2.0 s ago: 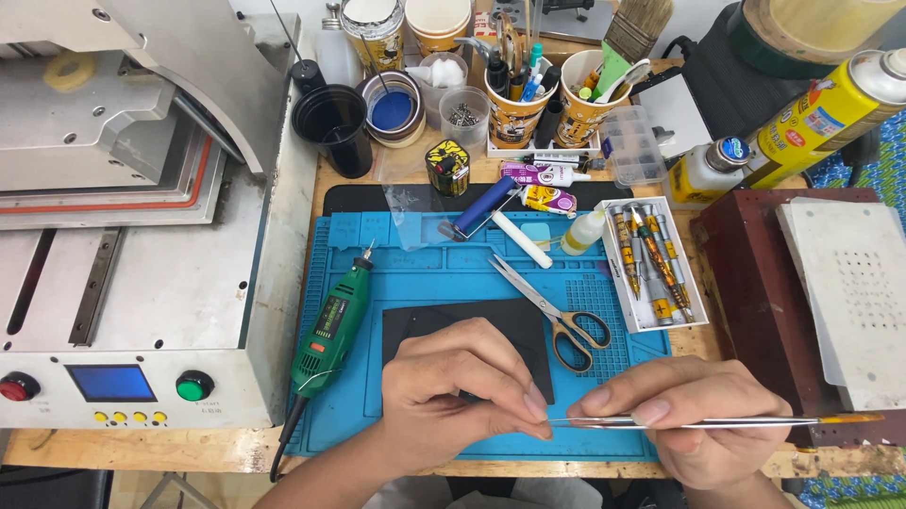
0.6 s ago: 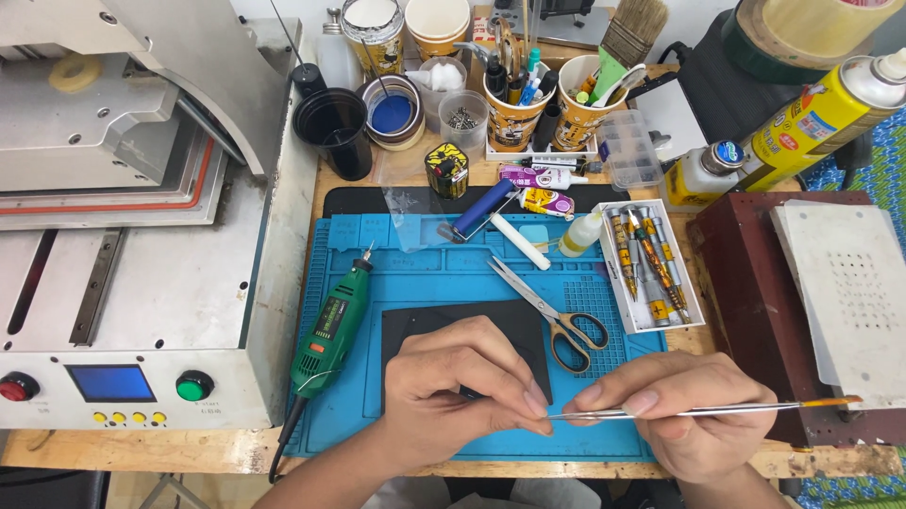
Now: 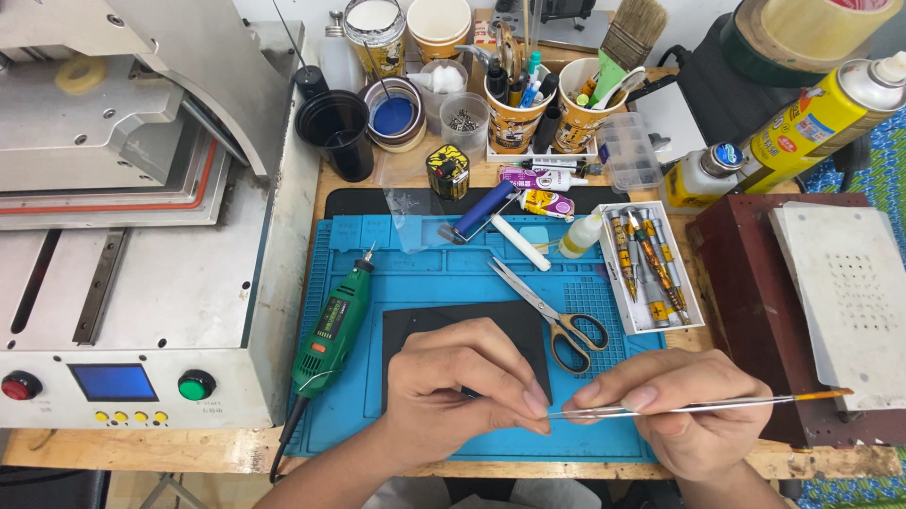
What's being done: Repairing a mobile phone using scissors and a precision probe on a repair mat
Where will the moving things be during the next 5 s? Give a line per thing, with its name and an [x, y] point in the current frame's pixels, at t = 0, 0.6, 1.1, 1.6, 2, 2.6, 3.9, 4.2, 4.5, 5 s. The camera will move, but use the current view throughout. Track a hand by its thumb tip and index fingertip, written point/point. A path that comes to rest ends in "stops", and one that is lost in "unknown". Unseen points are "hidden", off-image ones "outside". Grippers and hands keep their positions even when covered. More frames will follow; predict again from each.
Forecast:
metal tweezers with orange-taped end: [701, 406] [703, 408] [704, 410] [702, 411] [701, 410] [695, 401] [703, 305] [708, 315] [703, 328] [669, 367]
dark blue smartphone: hidden hidden hidden hidden hidden hidden [490, 366] [473, 387] [471, 381] [490, 385]
left hand: [542, 426]/[536, 407] [543, 431]/[536, 402] [543, 431]/[535, 402] [545, 431]/[533, 402] [541, 428]/[533, 404] [545, 428]/[534, 404] [495, 425]/[516, 350] [503, 416]/[519, 365] [513, 398]/[529, 305] [526, 404]/[507, 366]
right hand: [665, 420]/[630, 401] [666, 426]/[633, 403] [668, 429]/[630, 406] [661, 428]/[629, 405] [664, 426]/[629, 403] [666, 421]/[631, 399] [684, 306]/[654, 294] [687, 323]/[654, 308] [685, 335]/[651, 320] [642, 378]/[612, 366]

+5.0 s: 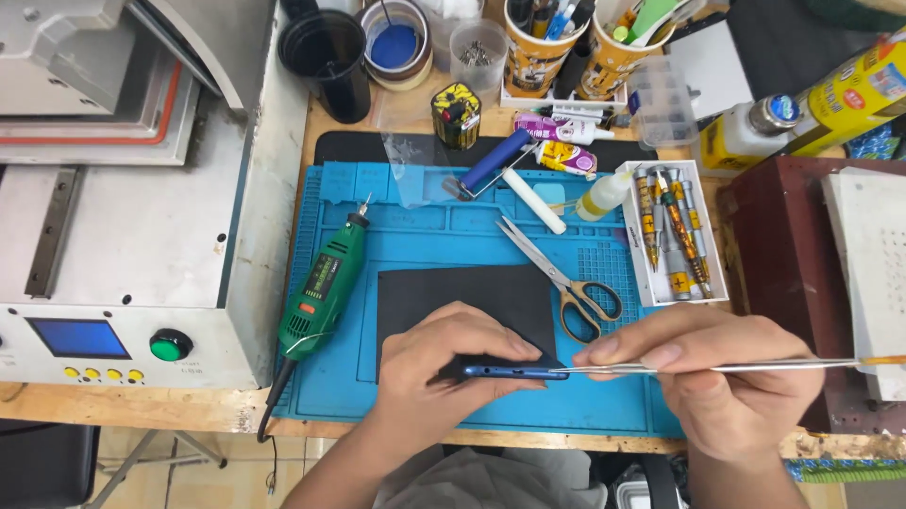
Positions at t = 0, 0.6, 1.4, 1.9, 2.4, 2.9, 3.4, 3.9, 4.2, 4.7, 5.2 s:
metal tweezers with orange-taped end: [729, 368] [659, 372] [748, 304] [774, 324] [679, 395] [649, 383] [741, 352] [777, 485] [774, 445] [636, 321] [673, 316]
dark blue smartphone: [503, 370] [499, 374] [528, 335] [506, 289] [499, 376] [492, 359] [473, 340] [455, 343] [476, 350] [462, 342] [473, 342]
left hand: [543, 393]/[524, 350] [507, 388]/[518, 376] [570, 353]/[496, 306] [532, 314]/[539, 234] [523, 406]/[547, 363] [520, 352]/[525, 313] [525, 352]/[530, 321] [498, 324]/[536, 322] [554, 448]/[557, 388] [515, 414]/[560, 371] [522, 395]/[543, 337]
right hand: [695, 378]/[652, 358] [630, 386]/[596, 371] [723, 313]/[692, 295] [736, 326]/[697, 312] [640, 394]/[609, 384] [672, 392]/[628, 384] [765, 357]/[740, 333] [742, 463]/[721, 454] [716, 428]/[695, 408] [611, 309]/[606, 309] [640, 297]/[612, 297]

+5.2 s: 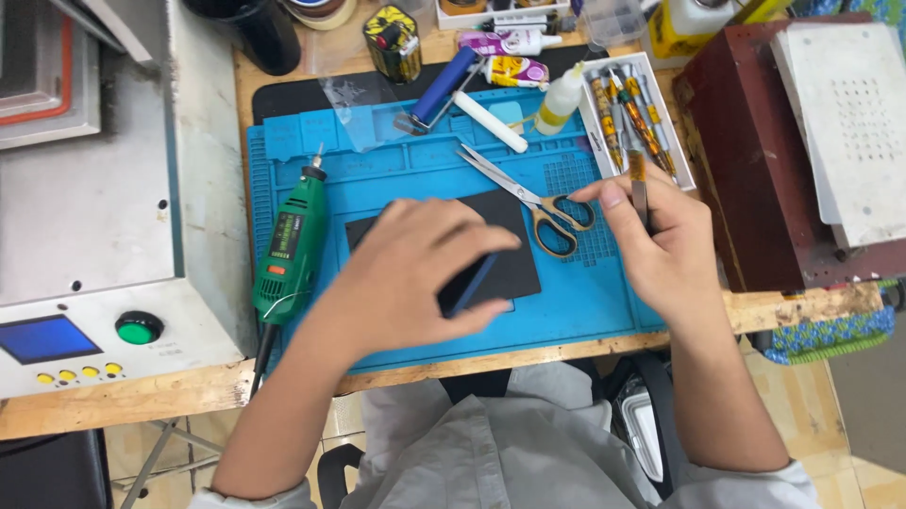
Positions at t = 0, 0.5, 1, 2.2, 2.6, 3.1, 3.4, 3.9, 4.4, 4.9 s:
metal tweezers with orange-taped end: [640, 198] [462, 151] [509, 115] [450, 173] [452, 175] [472, 160] [532, 152] [525, 186] [531, 190] [555, 215]
left hand: [504, 307]/[514, 243] [533, 370]/[528, 291] [521, 317]/[493, 307] [508, 303]/[485, 339] [504, 302]/[482, 338] [528, 310]/[481, 323] [420, 251]/[354, 212] [440, 268]/[406, 237] [420, 271]/[402, 242] [418, 283]/[405, 248]
right hand: [604, 185]/[578, 193] [463, 176]/[464, 169] [503, 95]/[461, 142] [413, 181]/[410, 170] [413, 181]/[410, 171] [426, 167]/[421, 167] [521, 144]/[497, 161] [514, 193]/[484, 209] [508, 212]/[474, 217] [522, 245]/[489, 239]

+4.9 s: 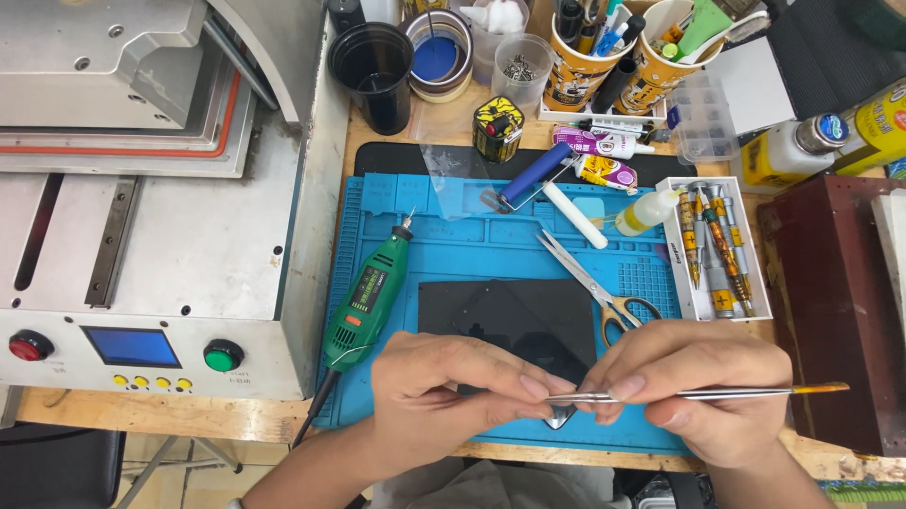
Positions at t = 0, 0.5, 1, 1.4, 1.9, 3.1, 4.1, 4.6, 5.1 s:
metal tweezers with orange-taped end: [697, 393] [888, 416] [799, 398] [752, 389] [710, 380] [710, 502] [711, 507] [719, 502] [701, 455]
scissors with tan and black handles: [607, 301] [607, 301] [607, 301] [598, 297] [679, 361] [656, 498] [652, 493] [656, 485] [641, 445]
left hand: [546, 425]/[539, 389] [532, 430]/[527, 406] outside/[518, 477] outside/[499, 484] outside/[496, 489] outside/[503, 502] outside/[506, 492] outside/[515, 481] [536, 427]/[525, 418]
right hand: [659, 416]/[616, 391] outside/[797, 419] [635, 356]/[644, 329] [611, 343]/[630, 291] [679, 421]/[666, 377] outside outside/[629, 499] outside/[635, 494] outside/[636, 450]

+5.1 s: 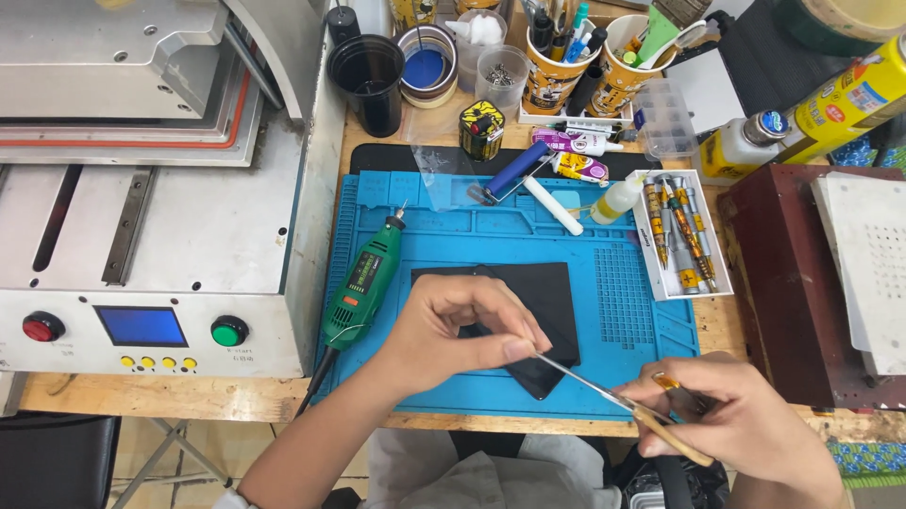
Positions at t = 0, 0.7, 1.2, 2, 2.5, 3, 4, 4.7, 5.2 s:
metal tweezers with orange-taped end: [677, 393] [698, 353] [714, 324] [690, 349] [598, 380] [594, 382] [590, 380] [663, 371] [656, 314]
scissors with tan and black handles: [627, 404] [644, 344] [643, 334] stops
left hand: [532, 349]/[522, 340] [525, 279]/[526, 268] [528, 267]/[531, 263] [528, 352]/[531, 330] [534, 361]/[534, 337] [532, 361]/[532, 337] [534, 359]/[536, 340] [535, 367]/[538, 340] [539, 364]/[535, 336]
right hand: [637, 451]/[620, 396] [652, 387]/[659, 349] [692, 329]/[724, 366] [658, 370]/[628, 345] [639, 401]/[612, 376] [633, 408]/[610, 379] [616, 411]/[603, 373] [636, 382]/[605, 364] [649, 322]/[615, 316]

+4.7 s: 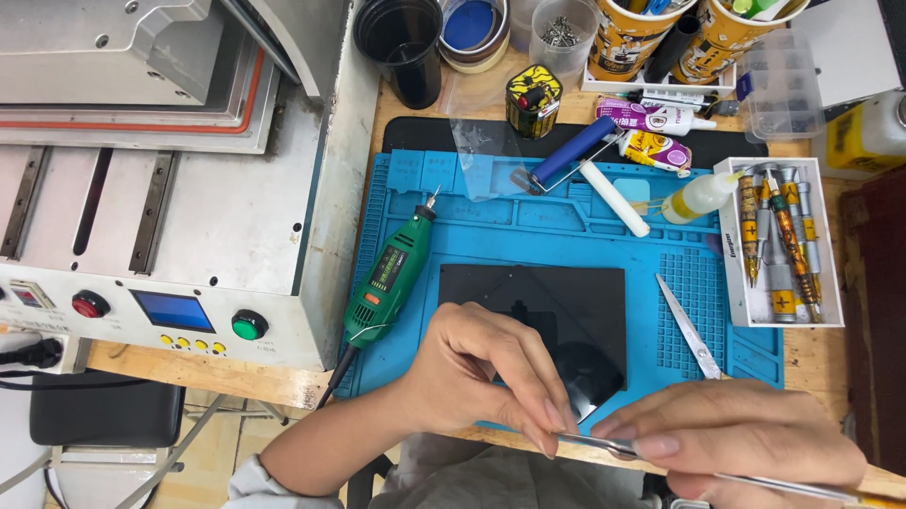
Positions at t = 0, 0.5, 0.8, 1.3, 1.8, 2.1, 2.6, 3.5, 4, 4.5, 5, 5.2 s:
metal tweezers with orange-taped end: [722, 475] [723, 391] [728, 396] [740, 417] [742, 417] [811, 389] [890, 322] [882, 348] [879, 384] [840, 370] [820, 463] [813, 479]
dark blue smartphone: [552, 342] [552, 342] [552, 342] [552, 342] [552, 342] [552, 342] [552, 342] [563, 358] [562, 385] [530, 335] [565, 377] [571, 385]
left hand: [540, 453]/[549, 416] [547, 446]/[546, 408] [548, 448]/[552, 412] [546, 452]/[546, 414] [546, 442]/[539, 408] [505, 242]/[516, 242] [524, 355]/[613, 341] [579, 387]/[657, 406] [582, 401]/[642, 409] [564, 348]/[589, 322] [564, 379]/[622, 385] [552, 368]/[623, 395]
right hand: [680, 478]/[640, 447] [711, 403]/[664, 380] [711, 408]/[663, 380] [706, 427]/[661, 396] [706, 427]/[664, 397] [786, 398]/[730, 356] [852, 306]/[801, 272] [840, 335]/[788, 297] [852, 386]/[801, 346] [815, 371]/[772, 336] [782, 466]/[742, 420] [772, 484]/[728, 443]

